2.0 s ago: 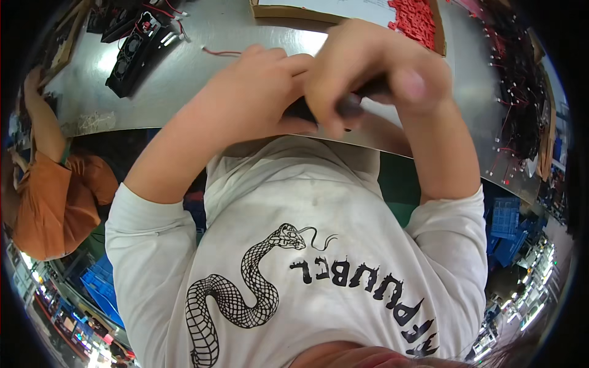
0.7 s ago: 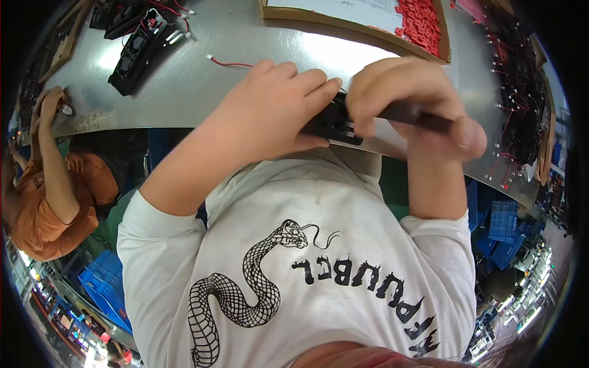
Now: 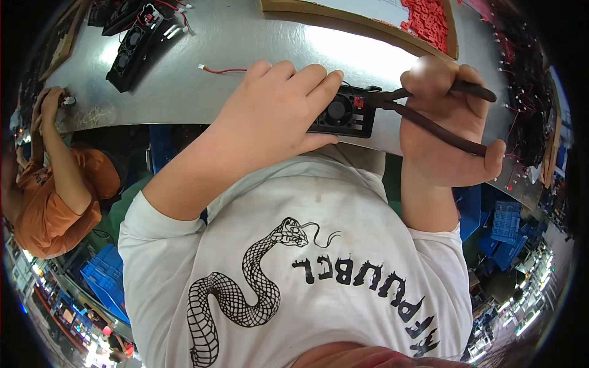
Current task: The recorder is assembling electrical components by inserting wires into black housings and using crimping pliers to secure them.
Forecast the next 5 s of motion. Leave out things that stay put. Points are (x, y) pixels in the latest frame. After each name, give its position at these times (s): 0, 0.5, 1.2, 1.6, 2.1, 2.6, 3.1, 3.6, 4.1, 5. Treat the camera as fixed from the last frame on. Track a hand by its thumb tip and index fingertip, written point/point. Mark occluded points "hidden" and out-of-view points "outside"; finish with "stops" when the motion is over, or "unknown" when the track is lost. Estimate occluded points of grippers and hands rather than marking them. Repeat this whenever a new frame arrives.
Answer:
dark-handled pliers: (423, 112) (416, 138) (469, 115) (444, 79) (436, 91) stops
black fan housing with wires: hidden hidden hidden hidden (503, 128) (395, 146) (299, 83) (293, 87) (315, 98) (317, 97)
left hand: (323, 134)/(335, 80) (321, 138)/(335, 80) (308, 124)/(313, 67) unknown
right hand: (506, 172)/(468, 64) (467, 226)/(447, 132) (524, 156)/(503, 82) (443, 73)/(470, 50) (491, 145)/(494, 139) (446, 188)/(444, 191) outside outside (364, 106)/(370, 83) (365, 93)/(366, 83)

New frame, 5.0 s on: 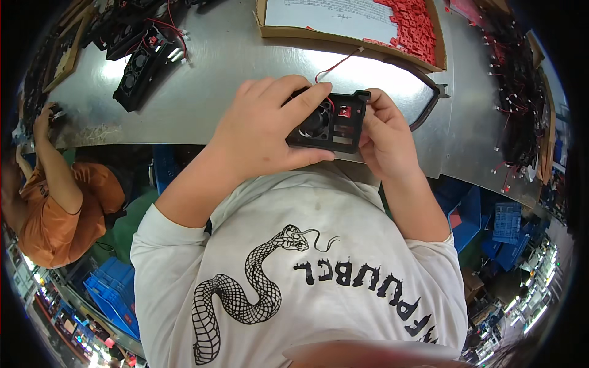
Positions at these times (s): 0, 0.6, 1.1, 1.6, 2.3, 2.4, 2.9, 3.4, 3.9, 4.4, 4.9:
dark-handled pliers: (427, 92) (427, 92) (427, 92) (427, 92) (427, 92) (427, 92) (427, 92) (414, 97) (434, 114) (416, 117) (424, 119)
red plastic clip: hidden hidden hidden hidden (389, 25) (367, 89) (344, 108) (338, 109) (355, 114) (349, 113) (348, 111)
left hand: (323, 156)/(330, 89) (320, 150)/(324, 91) (321, 149)/(323, 95) (321, 144)/(320, 94) (328, 144)/(326, 95) (330, 144)/(326, 96) (327, 144)/(325, 95) (323, 144)/(322, 94) (338, 145)/(338, 98) (331, 145)/(336, 97) (330, 150)/(335, 105)
right hand: (356, 111)/(357, 102) (345, 122)/(367, 110) (343, 116)/(344, 105) (392, 59)/(389, 46) (392, 51)/(392, 44) (382, 85)/(378, 76) (352, 122)/(349, 110) (399, 125)/(413, 72) (520, 128)/(457, 75) (488, 136)/(403, 111) (479, 139)/(392, 110)

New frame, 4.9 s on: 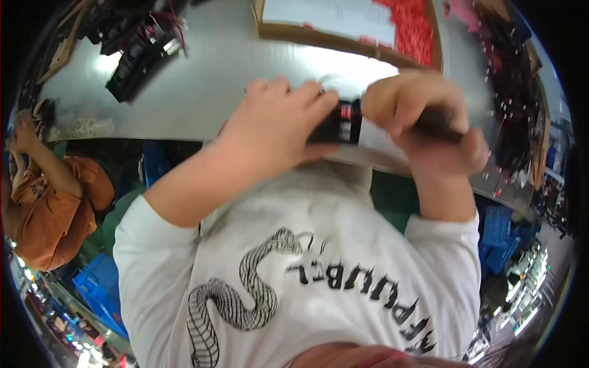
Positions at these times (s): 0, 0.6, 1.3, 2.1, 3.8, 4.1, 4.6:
dark-handled pliers: (428, 124) (446, 126) (411, 125) (422, 147) (403, 152) (414, 142) (411, 130)
black fan housing with wires: (308, 118) (312, 120) (311, 122) (320, 132) (315, 132) (313, 126) (314, 127)
red plastic clip: (346, 111) (347, 116) (350, 117) (360, 131) (354, 129) (354, 126) (353, 122)
left hand: (326, 151)/(332, 105) (327, 147)/(333, 100) (331, 153)/(333, 102) (337, 163)/(347, 116) (332, 161)/(342, 113) (325, 156)/(340, 113) (331, 156)/(340, 108)
right hand: (482, 147)/(393, 113) (518, 157)/(434, 122) (499, 181)/(465, 93) (505, 212)/(453, 104) (466, 223)/(429, 124) (485, 186)/(394, 148) (491, 184)/(465, 83)

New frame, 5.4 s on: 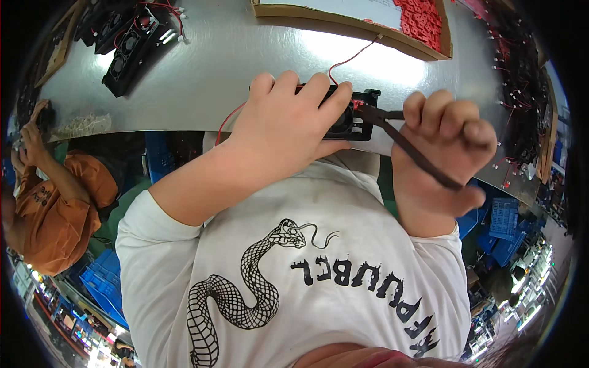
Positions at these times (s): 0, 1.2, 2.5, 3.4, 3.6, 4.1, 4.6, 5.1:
dark-handled pliers: (410, 136) (449, 76) stops
black fan housing with wires: hidden (524, 154) (318, 92) (283, 93) (262, 78) (273, 80) (276, 94) (272, 110)
small red switch: hidden hidden hidden hidden hidden (356, 55) (348, 87) (336, 97)
left hand: (336, 143)/(343, 90) (232, 54)/(236, 4) (327, 126)/(373, 79) (303, 116)/(331, 59) (287, 100)/(307, 29) (289, 104)/(289, 27) (312, 114)/(291, 70) (306, 136)/(288, 82)
right hand: (476, 209)/(478, 118) (518, 155)/(523, 156) (354, 105)/(344, 77) (334, 117)/(321, 80) outside (346, 59)/(356, 30) (344, 95)/(344, 81) (344, 101)/(336, 85)

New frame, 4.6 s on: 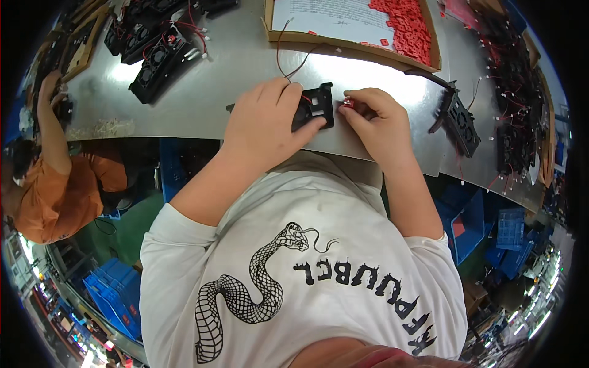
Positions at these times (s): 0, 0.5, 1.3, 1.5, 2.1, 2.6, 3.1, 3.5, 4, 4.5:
black fan housing with wires: (285, 110) (282, 124) (296, 120) (300, 117) (295, 116) (297, 115) (296, 117) (295, 116) (292, 112) (291, 112)
small red switch: (348, 104) (337, 113) (330, 113) (334, 110) (333, 108) (330, 108) hidden hidden hidden hidden
red plastic clip: hidden hidden hidden hidden hidden hidden (332, 108) (329, 106) (326, 101) (319, 100)
left hand: (316, 128)/(298, 90) (311, 148)/(295, 99) (329, 149)/(316, 101) (331, 148)/(318, 102) (325, 142)/(312, 99) (327, 143)/(314, 96) (326, 143)/(312, 101) (326, 142)/(308, 99) (320, 136)/(311, 94) (320, 137)/(303, 98)
right hand: (345, 111)/(345, 98) (345, 116)/(337, 102) (353, 126)/(362, 117) (341, 122)/(341, 105) (347, 105)/(344, 94) (388, 44)/(384, 36) (340, 115)/(333, 100) (336, 113)/(335, 99) (335, 109)/(329, 96) (330, 106)/(328, 96)

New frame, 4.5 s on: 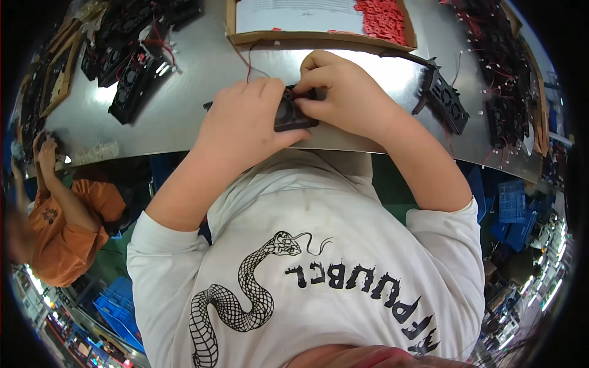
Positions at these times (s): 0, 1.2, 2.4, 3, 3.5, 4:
dark-handled pliers: (419, 64) (392, 83) (339, 75) (383, 81) (357, 79) (350, 83)
black fan housing with wires: (267, 110) (276, 110) (281, 117) stops
red plastic clip: (294, 95) (310, 99) (317, 105) (318, 102) stops
left hand: (299, 133)/(277, 95) (306, 133)/(287, 98) (315, 143)/(302, 98) (318, 135)/(301, 95) stops
right hand: (306, 100)/(303, 89) (401, 106)/(387, 65) (435, 60)/(340, 76) (465, 95)/(359, 83) (449, 86)/(347, 70) (472, 100)/(360, 76)

